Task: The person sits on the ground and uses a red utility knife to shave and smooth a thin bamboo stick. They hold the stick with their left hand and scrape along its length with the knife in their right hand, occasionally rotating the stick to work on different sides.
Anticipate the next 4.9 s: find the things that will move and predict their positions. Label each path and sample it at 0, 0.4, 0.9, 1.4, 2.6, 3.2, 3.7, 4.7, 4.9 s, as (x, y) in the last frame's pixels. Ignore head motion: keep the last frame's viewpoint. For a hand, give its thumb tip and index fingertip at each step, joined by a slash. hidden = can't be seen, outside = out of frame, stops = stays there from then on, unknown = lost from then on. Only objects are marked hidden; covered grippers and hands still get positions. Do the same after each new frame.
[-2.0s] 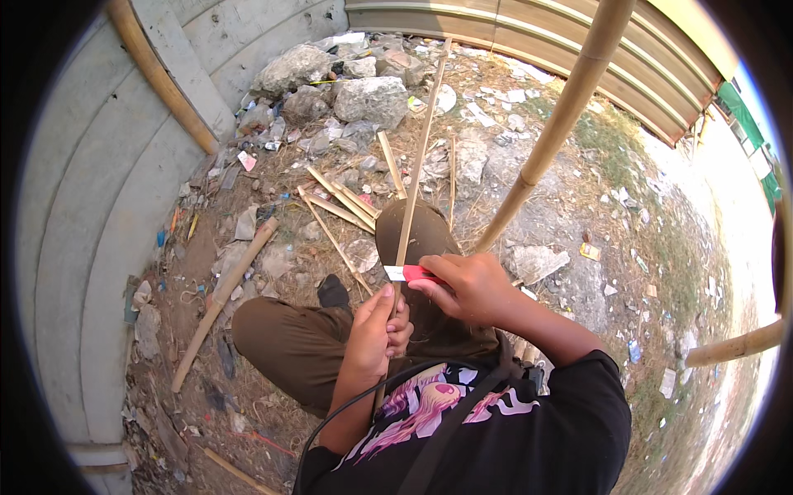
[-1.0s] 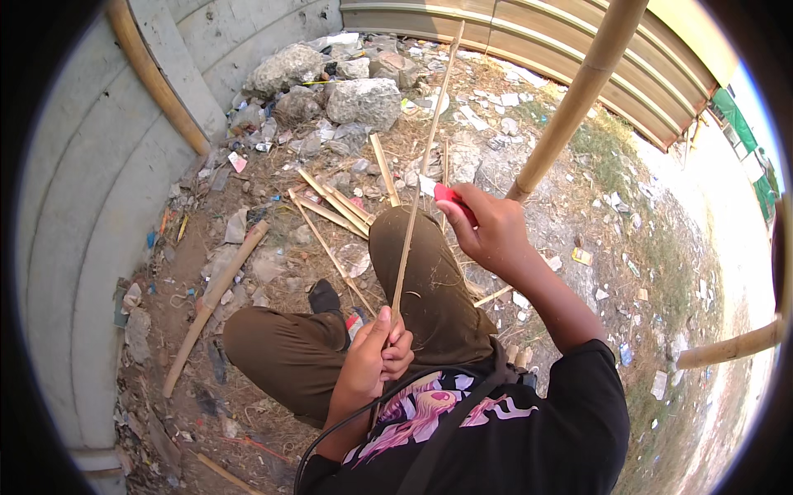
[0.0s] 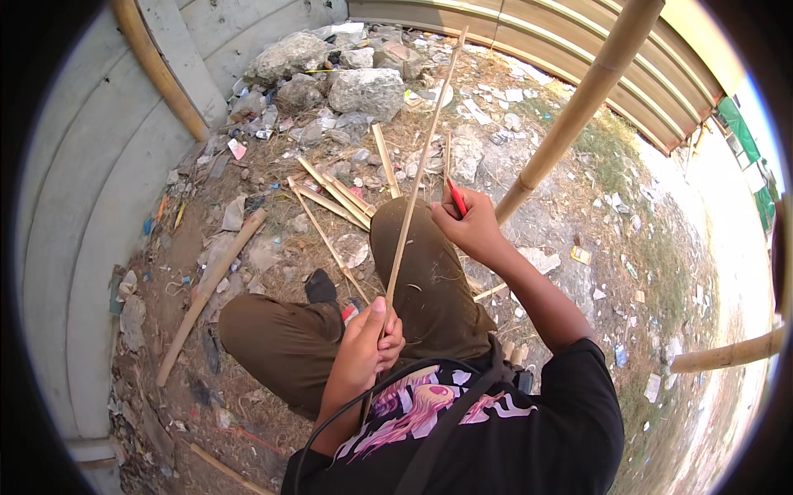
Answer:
thin bamboo stick: (405, 228) (378, 227) (377, 221) (405, 237) (417, 221) (385, 209) (376, 198) (390, 207) (401, 205)
red utility knife: (457, 200) (458, 213) (400, 262) (472, 99) (413, 264) (407, 263) (412, 217) (405, 267) (425, 272)
left hand: (375, 296)/(386, 328) (360, 298)/(373, 326) (360, 300)/(373, 331) (379, 310)/(387, 341) (382, 304)/(392, 340) (364, 304)/(375, 335) (364, 301)/(375, 328) (375, 292)/(382, 314) (384, 304)/(386, 326)
right hand: (430, 208)/(446, 210) (412, 221)/(439, 237) (405, 220)/(427, 236) (485, 110)/(489, 121) (431, 220)/(447, 239) (412, 225)/(433, 241) (420, 195)/(440, 210) (407, 240)/(426, 258) (426, 239)/(441, 258)

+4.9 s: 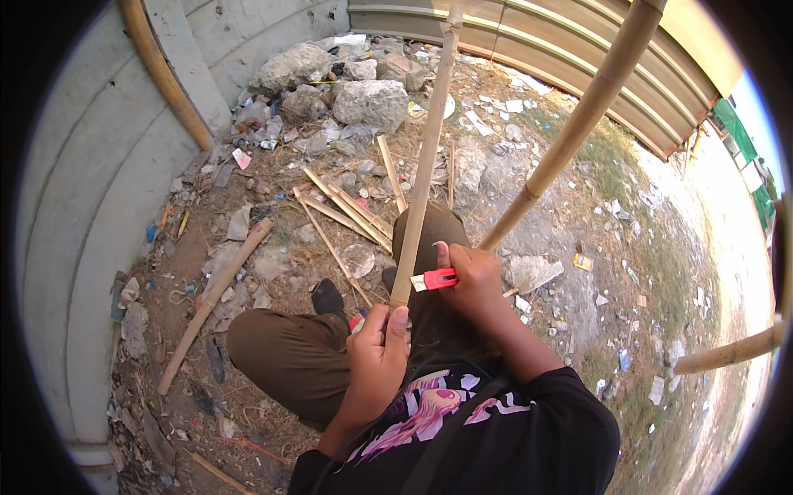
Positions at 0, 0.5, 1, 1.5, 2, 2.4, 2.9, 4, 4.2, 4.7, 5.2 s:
thin bamboo stick: (416, 213) (454, 238) (440, 227) (446, 238) (441, 231) (408, 229) (439, 235) (435, 235) (429, 233) (399, 229) (391, 234)
red utility knife: (439, 278) (502, 154) (457, 251) (475, 190) (439, 271) (415, 291) (498, 127) (496, 113) (483, 116) (406, 296) (420, 216)
left hand: (401, 310)/(401, 332) (427, 327)/(423, 344) (407, 316)/(410, 345) (414, 319)/(418, 350) (403, 321)/(408, 355) (374, 315)/(387, 351) (403, 315)/(408, 352) (412, 314)/(413, 339) (403, 309)/(410, 333) (383, 301)/(392, 326) (384, 307)/(393, 329)
right hand: (439, 246)/(454, 265) (501, 153)/(504, 160) (454, 222)/(467, 240) (475, 175)/(480, 189) (431, 240)/(441, 255) (417, 254)/(436, 274) (492, 142)/(497, 154) (496, 126)/(500, 131) (479, 125)/(479, 138) (412, 270)/(432, 284) (440, 198)/(451, 209)

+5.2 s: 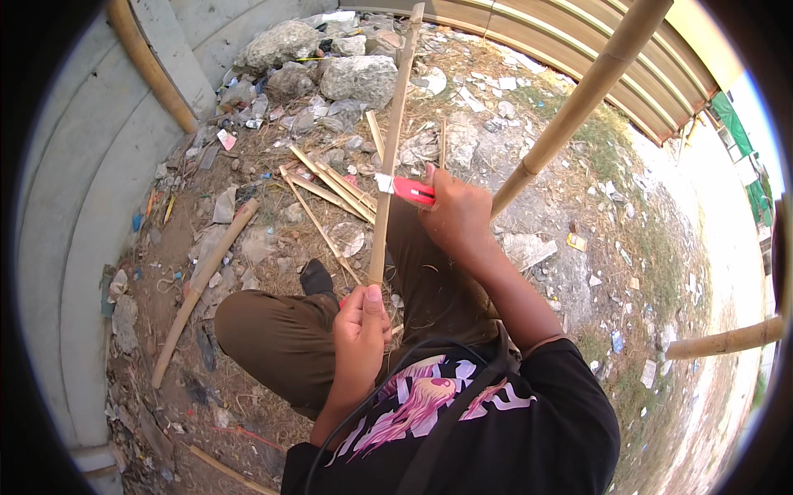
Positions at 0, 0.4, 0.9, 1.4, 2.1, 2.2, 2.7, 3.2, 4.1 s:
thin bamboo stick: (383, 210) (414, 205) (398, 214) (387, 214) (420, 213) (419, 215) (410, 218) (394, 221) (410, 212)
red utility knife: (413, 192) (484, 150) (420, 281) (410, 272) (469, 149) (448, 212) (422, 272) (419, 201) (420, 273)
left hand: (376, 289)/(387, 312) (395, 292)/(403, 314) (384, 293)/(395, 312) (377, 294)/(388, 317) (398, 295)/(404, 319) (397, 295)/(402, 321) (382, 290)/(393, 329) (373, 288)/(388, 326) (392, 293)/(400, 316)
right hand: (434, 172)/(446, 184) (473, 154)/(482, 169) (421, 256)/(441, 272) (419, 232)/(434, 252) (457, 151)/(463, 166) (438, 201)/(449, 215) (427, 236)/(444, 256) (431, 170)/(446, 196) (428, 247)/(448, 264)

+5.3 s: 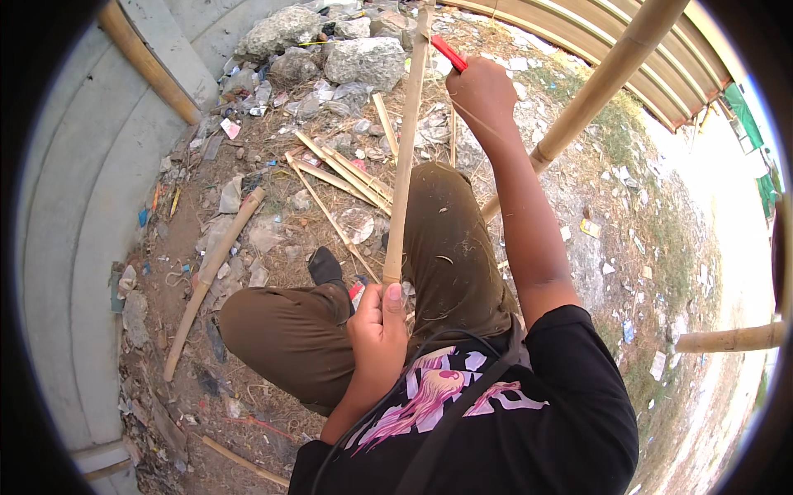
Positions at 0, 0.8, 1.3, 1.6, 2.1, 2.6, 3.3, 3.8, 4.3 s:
thin bamboo stick: (400, 202) (410, 199) (410, 197) (413, 199) (396, 207) (394, 208) (401, 209) (433, 191) (459, 127)
red utility knife: (449, 53) (474, 86) (463, 68) (461, 62) (539, 15) (442, 86) (457, 42) (450, 222) (504, 139)
left hand: (395, 285)/(402, 306) (396, 284)/(406, 302) (392, 283)/(398, 314) (394, 283)/(398, 313) (383, 299)/(390, 327) (374, 295)/(386, 330) (383, 300)/(390, 332) (404, 286)/(412, 301) (448, 167)/(463, 210)
right hand: (457, 69)/(463, 81) (462, 99)/(464, 120) (466, 74)/(471, 82) (467, 70)/(468, 83) (543, 24)/(529, 50) (443, 94)/(455, 99) (458, 43)/(470, 65) (446, 234)/(454, 235) (460, 130)/(495, 164)

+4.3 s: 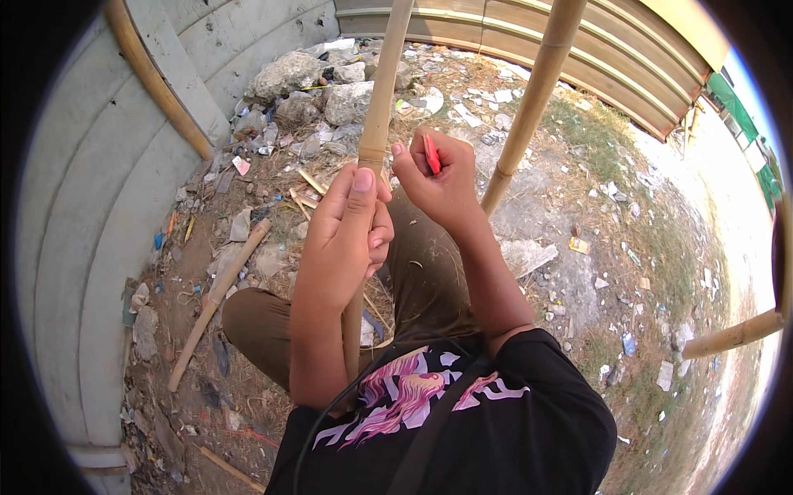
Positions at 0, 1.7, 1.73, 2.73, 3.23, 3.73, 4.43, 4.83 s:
thin bamboo stick: (373, 146) (333, 178) (350, 181) (338, 171) (375, 159) (240, 144) (400, 214) (396, 175)
red utility knife: (431, 155) (360, 155) (374, 134) (364, 122) (420, 156) (470, 191) (431, 240) (404, 231)
left hand: (365, 173)/(386, 205) (342, 212)/(352, 237) (348, 215)/(357, 241) (339, 212)/(348, 245) (370, 201)/(378, 231) (227, 152)/(239, 197) (379, 271)/(386, 296) (375, 238)/(381, 266)
right hand: (396, 152)/(427, 175) (355, 125)/(360, 150) (364, 112)/(367, 139) (353, 107)/(363, 125) outside (442, 168)/(450, 197) (428, 230)/(442, 240) (403, 213)/(414, 226)

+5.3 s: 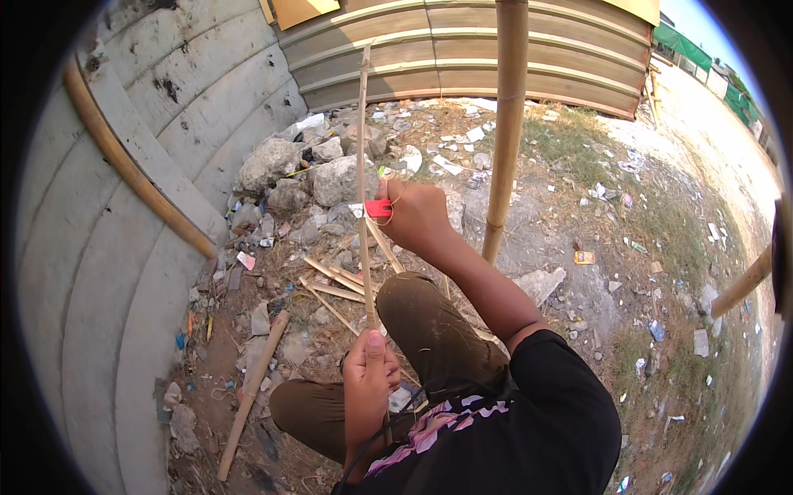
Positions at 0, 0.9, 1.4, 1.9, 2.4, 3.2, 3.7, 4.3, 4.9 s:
thin bamboo stick: (365, 262) (369, 285) (391, 283) (401, 351) (410, 361) (412, 323) (406, 332) (425, 340) (407, 321)
red utility knife: (377, 208) (429, 179) (413, 309) (420, 284) (443, 221) (433, 302) (439, 326) (450, 242) (425, 326)
left hand: (371, 332)/(385, 356) (376, 347)/(389, 363) (396, 342)/(401, 364) (400, 396)/(404, 417) (400, 440)/(405, 455) (416, 367)/(416, 383) (410, 387)/(415, 400) (423, 399)/(426, 411) (412, 378)/(416, 392)
right hand: (374, 194)/(390, 204) (413, 182)/(434, 198) (410, 287)/(425, 300) (432, 282)/(437, 284) (449, 232)/(454, 235) (441, 305)/(447, 301) (445, 322)/(456, 322) (453, 258)/(461, 257) (426, 319)/(438, 317)

